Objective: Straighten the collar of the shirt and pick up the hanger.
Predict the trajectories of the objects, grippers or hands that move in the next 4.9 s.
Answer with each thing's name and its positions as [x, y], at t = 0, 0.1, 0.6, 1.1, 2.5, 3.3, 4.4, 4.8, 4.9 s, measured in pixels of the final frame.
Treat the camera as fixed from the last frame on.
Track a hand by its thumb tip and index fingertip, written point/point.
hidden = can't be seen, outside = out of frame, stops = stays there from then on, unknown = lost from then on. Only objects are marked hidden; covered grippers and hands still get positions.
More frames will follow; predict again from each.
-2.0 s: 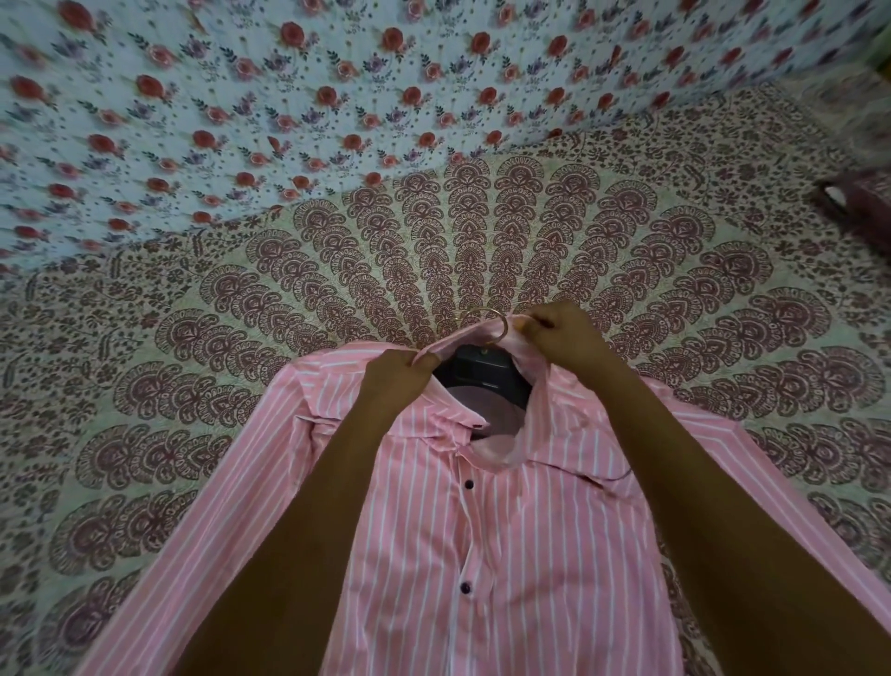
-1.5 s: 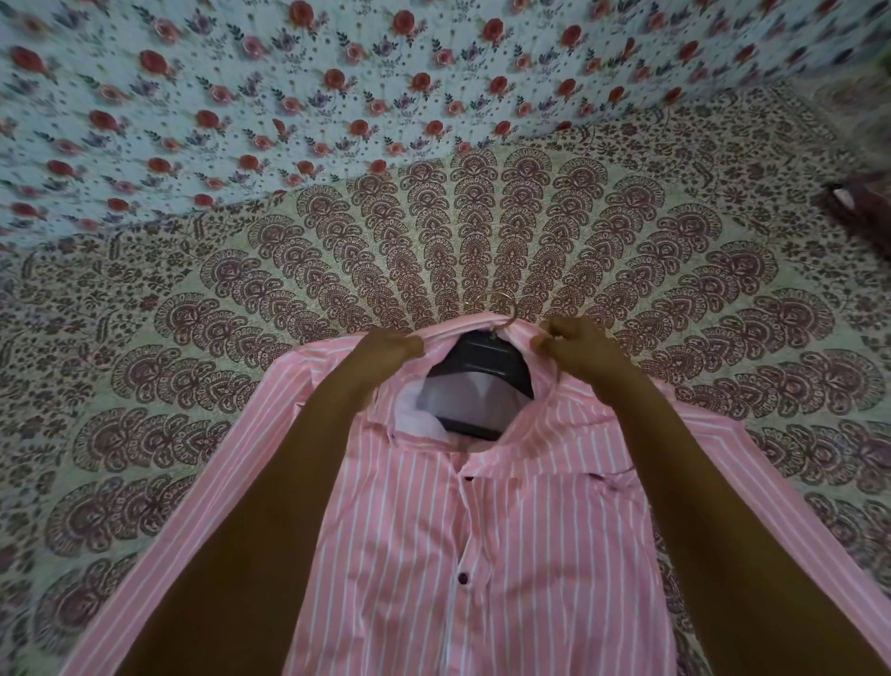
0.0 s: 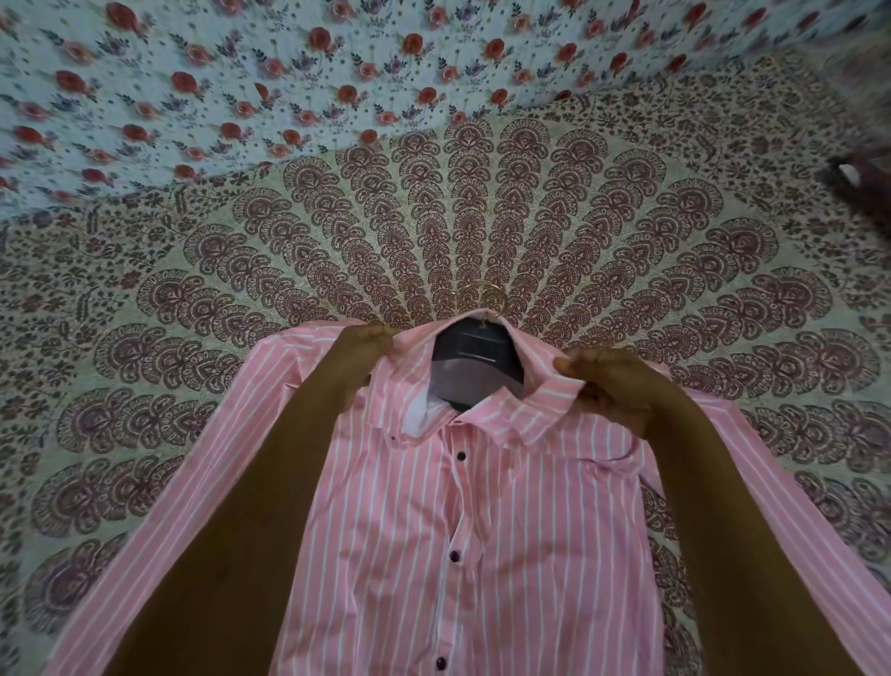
left hand: [399, 352]/[408, 343] [395, 354]/[405, 345] [396, 355]/[423, 349] [378, 386]/[388, 383] [452, 370]/[453, 331] unknown
right hand: [552, 368]/[552, 370] [558, 389]/[551, 373] [559, 361]/[559, 349] [516, 351]/[524, 332] [523, 381]/[536, 364] unknown

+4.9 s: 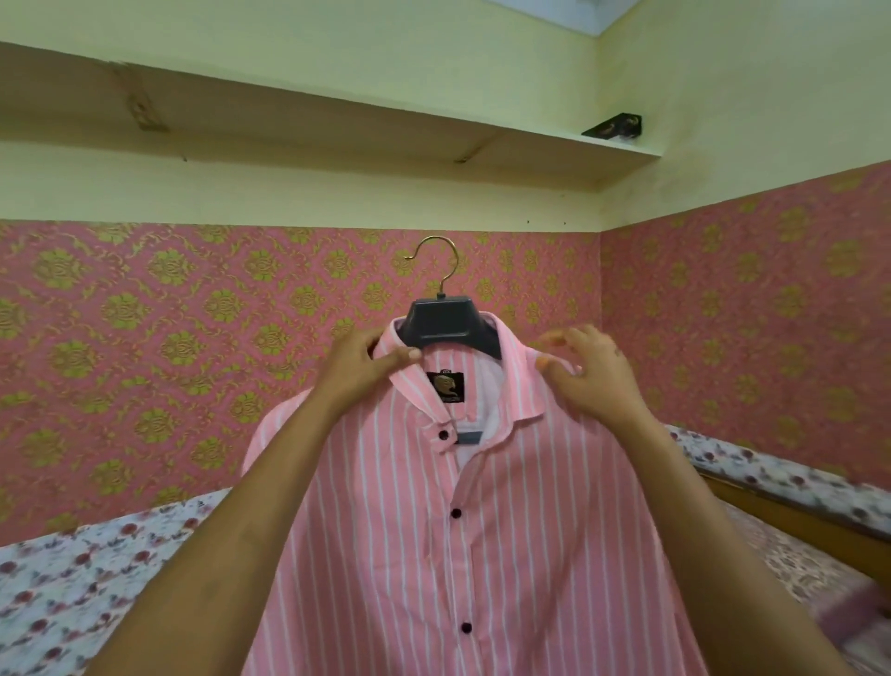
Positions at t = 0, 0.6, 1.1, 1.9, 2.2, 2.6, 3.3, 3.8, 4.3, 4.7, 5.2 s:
pink striped shirt: [462, 530] [481, 499] [496, 522] [521, 543] [525, 539] [533, 548] [559, 564] [574, 580] [565, 595] [574, 593] [575, 593]
black hanger with metal hook: [444, 319] [464, 303] [488, 320] [505, 337] [517, 334] [516, 345] [540, 370] [525, 391] [543, 381] [557, 374] [546, 374]
left hand: [422, 350]/[411, 350] [451, 331]/[417, 344] [453, 341]/[446, 304] [448, 407]/[437, 355] [416, 415]/[411, 398] [386, 407]/[386, 417] [378, 403]/[376, 413] [414, 455]/[411, 462] [418, 439]/[413, 453] [394, 443]/[397, 445] [400, 458]/[386, 467]
right hand: [547, 353]/[545, 350] [497, 360]/[497, 363] [547, 361]/[587, 376] [567, 374]/[602, 383] [578, 368]/[612, 379] [578, 379]/[613, 389] [598, 404]/[634, 417] [596, 411]/[631, 421] [608, 419]/[639, 434] [622, 412]/[655, 434] [613, 412]/[645, 430]

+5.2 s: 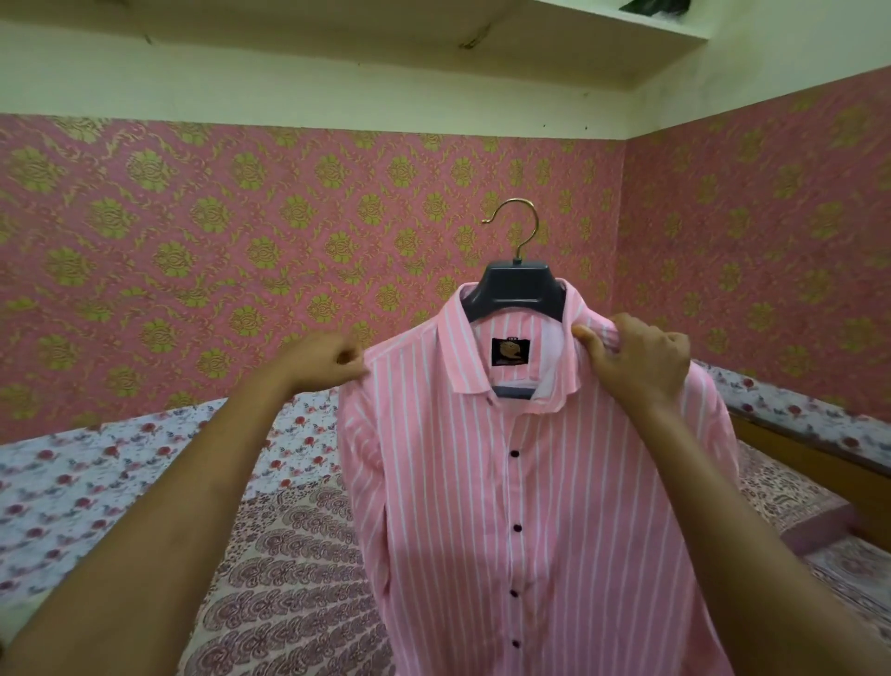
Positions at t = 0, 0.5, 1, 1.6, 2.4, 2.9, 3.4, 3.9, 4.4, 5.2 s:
pink striped shirt: [522, 495] [496, 482] [482, 481] [514, 478] [515, 491] [542, 486] [546, 506] [515, 497] [511, 511] [681, 570]
black hanger with metal hook: [517, 284] [490, 274] [470, 267] [469, 244] [553, 260] [577, 256] [538, 284] [520, 280] [506, 284] [770, 270]
left hand: [363, 366]/[349, 374] [415, 327]/[415, 326] [400, 323]/[396, 326] [404, 316]/[393, 322] [387, 317]/[395, 306] [344, 312]/[353, 322] [447, 337]/[451, 321] [436, 336]/[421, 338] [425, 348]/[416, 353] [631, 328]/[611, 325]
right hand: [581, 325]/[617, 346] [590, 320]/[600, 330] [637, 322]/[629, 349] [686, 292]/[703, 299] [618, 325]/[671, 357] [649, 321]/[707, 350] [615, 337]/[676, 356] [729, 338]/[734, 394] [689, 318]/[674, 351] [887, 365]/outside

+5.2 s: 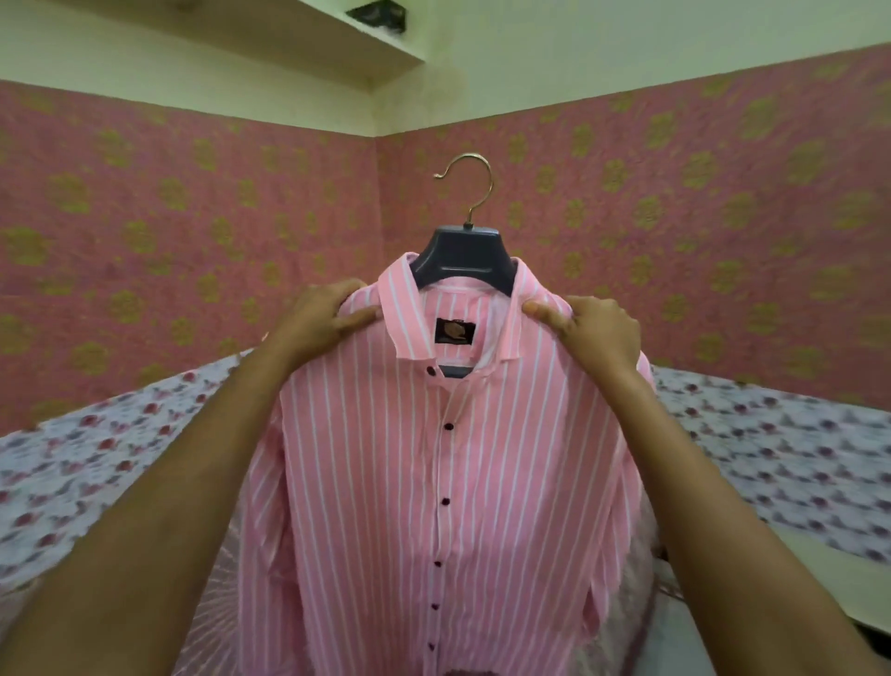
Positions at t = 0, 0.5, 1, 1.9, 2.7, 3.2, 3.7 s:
pink striped shirt: [445, 474] outside outside outside outside outside outside
black hanger with metal hook: [465, 254] outside outside outside outside outside outside
left hand: [385, 305]/[373, 304] [855, 305]/[739, 316] outside outside outside outside outside
right hand: [525, 308]/[568, 327] outside outside outside outside outside outside

